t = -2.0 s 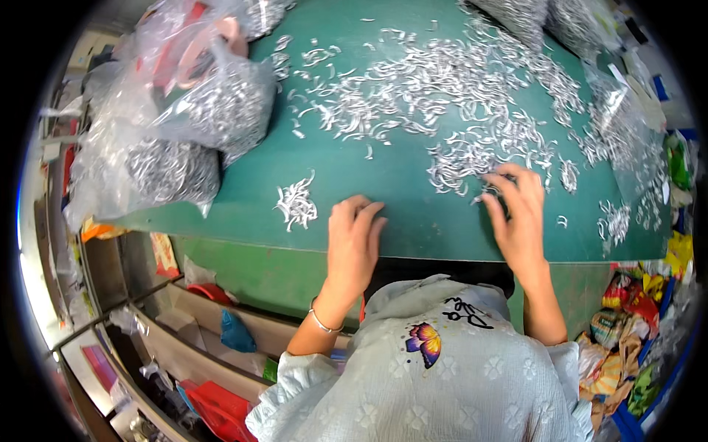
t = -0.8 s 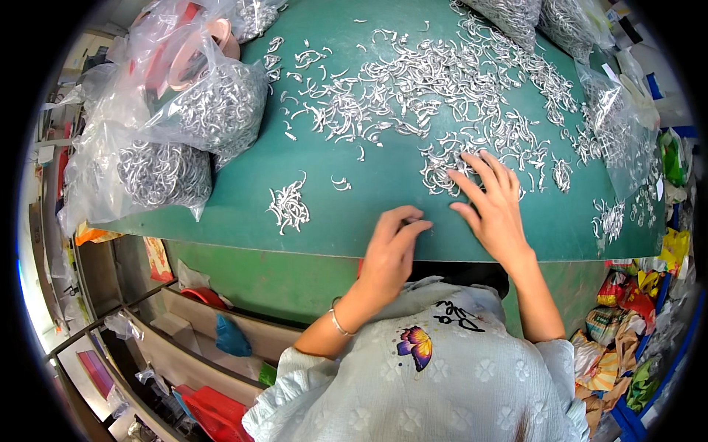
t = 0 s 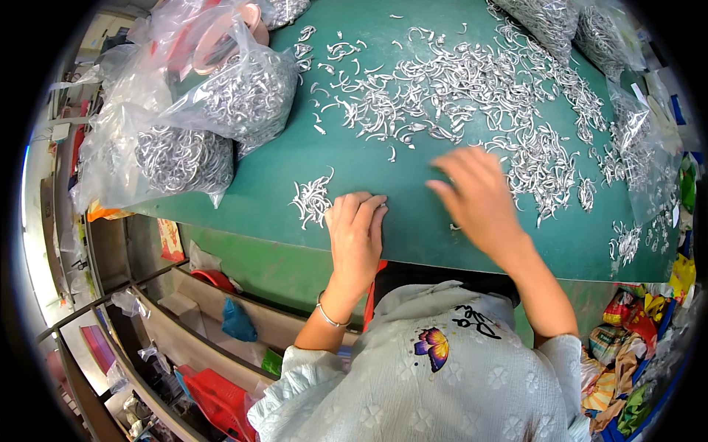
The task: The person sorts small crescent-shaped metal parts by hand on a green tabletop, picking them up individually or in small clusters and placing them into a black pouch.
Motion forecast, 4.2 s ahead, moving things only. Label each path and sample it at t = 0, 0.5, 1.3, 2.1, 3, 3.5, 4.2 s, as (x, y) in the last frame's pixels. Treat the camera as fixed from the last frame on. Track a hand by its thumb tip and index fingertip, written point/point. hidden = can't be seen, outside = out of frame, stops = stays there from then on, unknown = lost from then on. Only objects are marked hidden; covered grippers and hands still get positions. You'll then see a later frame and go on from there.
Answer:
small cluster of silver crescent parts: hidden (391, 209) (396, 211) (400, 202) (388, 190) (391, 198) (391, 198)
few small silver metal pieces: hidden hidden hidden hidden (528, 233) (599, 233) (599, 233)
left hand: (383, 210)/(383, 198) (395, 219)/(391, 195) (403, 223)/(400, 198) (411, 217)/(405, 186) (434, 227)/(444, 206) (522, 211)/(543, 175) (512, 167)/(528, 156)
right hand: (437, 185)/(439, 167) (461, 173)/(462, 153) (458, 189)/(456, 178) (424, 198)/(421, 189) (528, 245)/(533, 241) (546, 215)/(563, 192) (570, 157)/(564, 143)

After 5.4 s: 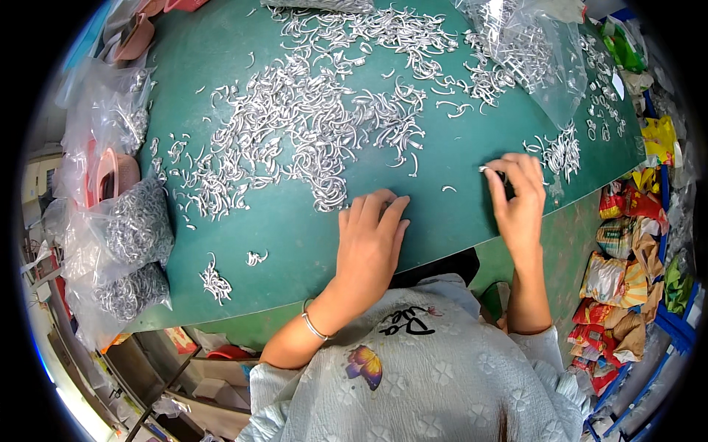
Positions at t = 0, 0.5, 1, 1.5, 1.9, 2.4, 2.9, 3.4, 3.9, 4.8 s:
loose bunch of curved metal parts: hidden hidden hidden hidden (415, 204) (415, 204) (415, 204) (406, 200) (434, 213) (400, 220)
left hand: (402, 223)/(408, 196) (426, 206)/(429, 197) (470, 192)/(479, 172) (424, 232)/(428, 207) (397, 244)/(400, 228) (377, 252)/(385, 232) (389, 230)/(399, 212) (396, 220)/(401, 193) (405, 227)/(419, 206) (395, 232)/(393, 201)
right hand: (484, 174)/(488, 168) (490, 186)/(491, 173) (482, 208)/(489, 202) (425, 161)/(428, 145) (428, 181)/(425, 161) (446, 184)/(444, 173) (451, 181)/(458, 176) (452, 197)/(452, 187) (468, 190)/(471, 176) (427, 208)/(426, 197)

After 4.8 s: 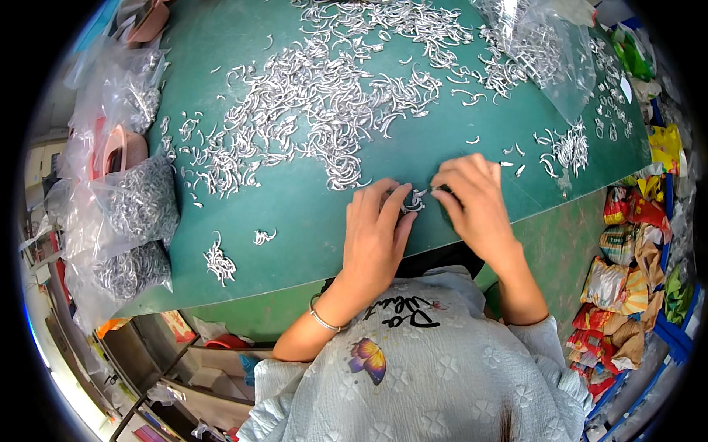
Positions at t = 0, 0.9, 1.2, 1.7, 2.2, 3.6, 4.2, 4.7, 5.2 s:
left hand: (406, 216)/(407, 184) (408, 223)/(412, 190) (402, 223)/(403, 189) (396, 216)/(401, 185) (393, 208)/(398, 191) (417, 230)/(420, 202) (397, 224)/(402, 196) (391, 214)/(406, 198) (311, 255)/(319, 228)
right hand: (439, 193)/(439, 182) (503, 180)/(505, 167) (461, 194)/(458, 183) (457, 192)/(455, 182) (433, 184)/(435, 177) (427, 209)/(426, 209) (440, 217)/(444, 205) (416, 231)/(415, 220) (446, 197)/(443, 181)

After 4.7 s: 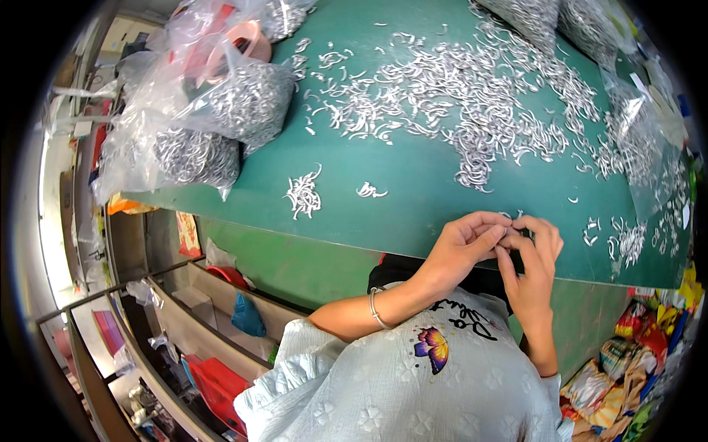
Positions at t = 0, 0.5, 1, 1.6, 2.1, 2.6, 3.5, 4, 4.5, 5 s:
loose bunch of curved metal parts: (511, 215) (511, 215) (511, 215) (511, 215) (509, 228) (511, 227) (510, 224) (534, 224) hidden hidden
left hand: (495, 226)/(508, 220) (410, 228)/(424, 208) (478, 232)/(494, 220) (578, 250)/(583, 221) (491, 244)/(510, 211) (489, 241)/(509, 202) (467, 197)/(490, 176) (465, 228)/(477, 210) (399, 247)/(405, 234) (396, 205)/(392, 184)
right hand: (505, 250)/(511, 241) (532, 235)/(538, 221) (487, 253)/(505, 238) (582, 246)/(587, 241) (586, 235)/(596, 219) (570, 238)/(578, 231) (497, 238)/(507, 217) (523, 229)/(546, 204) (423, 209)/(431, 194) (460, 176)/(459, 145)

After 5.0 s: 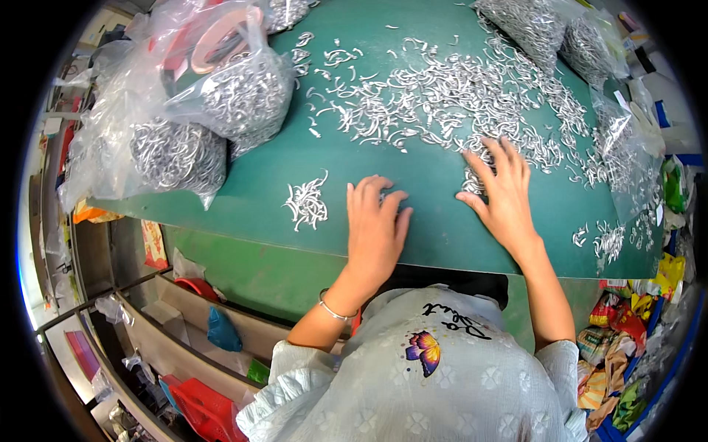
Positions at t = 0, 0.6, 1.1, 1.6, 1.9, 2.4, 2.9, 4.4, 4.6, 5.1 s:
few thin curved silver parts: hidden hidden hidden hidden hidden hidden (433, 214) hidden (450, 216) (427, 219)
left hand: (403, 215)/(402, 193) (454, 221)/(464, 196) (452, 201)/(461, 181) (446, 241)/(451, 223) (443, 233)/(441, 214) (435, 227)/(437, 208) (408, 228)/(418, 208) (453, 222)/(462, 213) (431, 221)/(446, 208) (415, 221)/(423, 201)
right hand: (468, 186)/(470, 157) (551, 178)/(557, 161) (505, 195)/(512, 190) (470, 205)/(478, 197) (459, 222)/(460, 208) (504, 199)/(507, 186) (456, 222)/(457, 212) (578, 249)/(582, 249) (574, 249)/(583, 245) (606, 245)/(607, 247)

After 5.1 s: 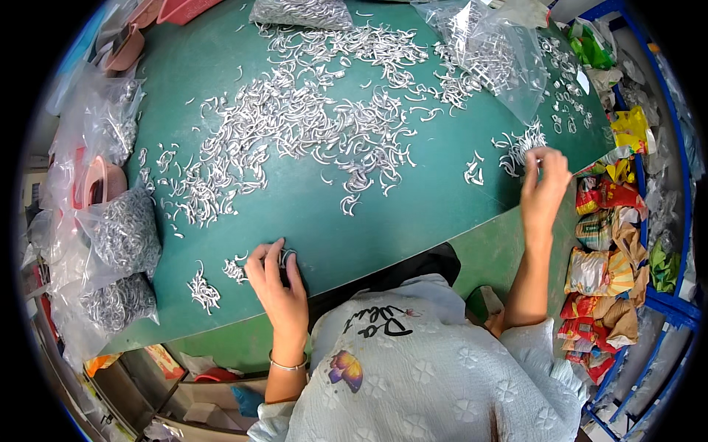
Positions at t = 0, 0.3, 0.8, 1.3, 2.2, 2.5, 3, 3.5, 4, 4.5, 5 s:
left hand: (289, 258)/(280, 240) (289, 255)/(282, 237) (346, 206)/(356, 178) (342, 185)/(345, 174) (334, 204)/(335, 188) (336, 218)/(332, 194) (338, 216)/(333, 191) (352, 247)/(347, 228) (351, 249)/(349, 240) (353, 249)/(351, 238) (354, 249)/(352, 234)
right hand: (521, 156)/(523, 157) (484, 159)/(492, 144) (385, 203)/(381, 174) (400, 186)/(398, 152) (416, 154)/(422, 147) (390, 167)/(395, 156) (388, 173)/(391, 164) (356, 194)/(355, 181) (389, 158)/(387, 145) (361, 161)/(361, 153) (349, 160)/(354, 156)

